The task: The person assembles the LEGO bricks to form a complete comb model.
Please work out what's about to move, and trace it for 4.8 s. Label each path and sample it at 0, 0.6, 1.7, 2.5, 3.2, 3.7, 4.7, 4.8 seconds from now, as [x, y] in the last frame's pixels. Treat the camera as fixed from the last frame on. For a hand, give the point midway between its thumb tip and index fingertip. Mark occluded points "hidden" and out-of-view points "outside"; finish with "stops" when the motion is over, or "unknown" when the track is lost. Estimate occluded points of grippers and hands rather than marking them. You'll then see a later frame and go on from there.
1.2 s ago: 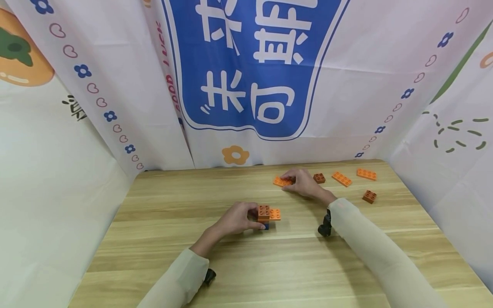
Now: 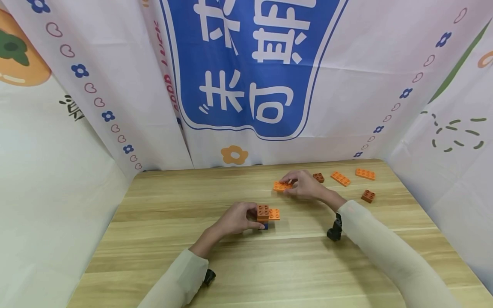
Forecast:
orange 2x4 LEGO plate: [283, 187] [281, 187] [277, 198] [270, 206] stops
right hand: [274, 187] [273, 189] [269, 200] [262, 209] [261, 211] stops

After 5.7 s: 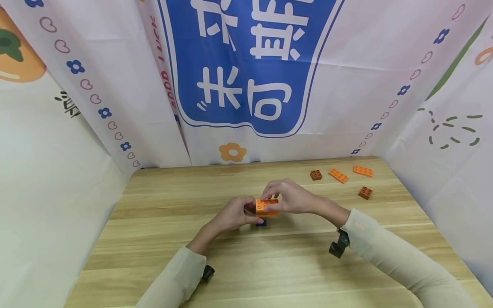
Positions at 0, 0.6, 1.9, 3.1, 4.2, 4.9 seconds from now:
right hand: [255, 206] [267, 193] [301, 179] [309, 174] [306, 179] [301, 182]

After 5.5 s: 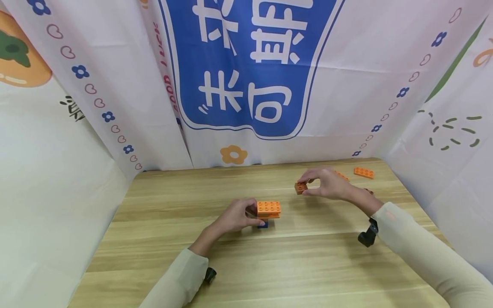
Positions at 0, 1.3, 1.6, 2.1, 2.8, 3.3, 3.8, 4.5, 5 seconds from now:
brown 2x2 LEGO brick: [301, 187] [277, 197] [271, 199] [266, 203] stops
right hand: [293, 189] [269, 200] [263, 202] [258, 205] [255, 204] stops

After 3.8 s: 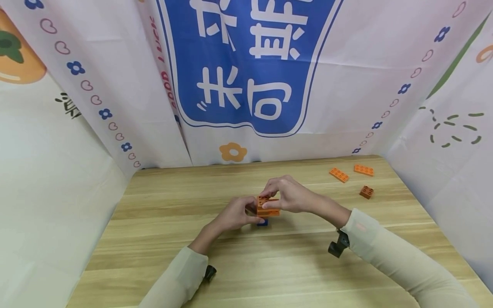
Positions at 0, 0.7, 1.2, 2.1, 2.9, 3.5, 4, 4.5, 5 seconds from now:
right hand: [254, 203] [253, 203] [253, 201] [275, 188] [299, 187] [315, 182] [323, 180] [328, 177] [329, 177]

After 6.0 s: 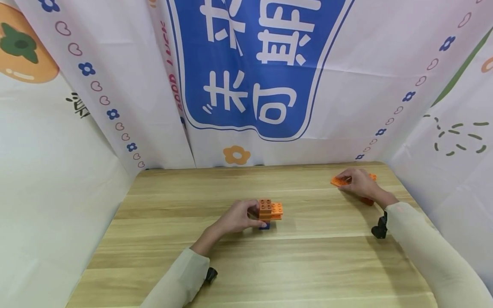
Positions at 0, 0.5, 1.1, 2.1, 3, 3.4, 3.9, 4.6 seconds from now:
orange 2x4 LEGO plate: [340, 182] [339, 184] [335, 183] [311, 188] [292, 194] [282, 198] [274, 201] [272, 202]
right hand: [331, 183] [329, 184] [325, 184] [301, 190] [281, 197] [272, 201] [265, 205] [260, 205]

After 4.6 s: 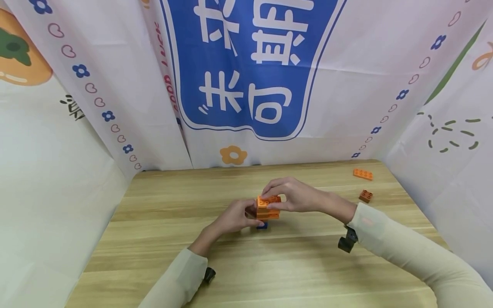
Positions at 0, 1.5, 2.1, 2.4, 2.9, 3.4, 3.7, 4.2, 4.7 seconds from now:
right hand: [257, 204] [256, 204] [257, 204] [257, 204] [264, 202] [281, 200] [293, 199] [312, 196] [329, 196]

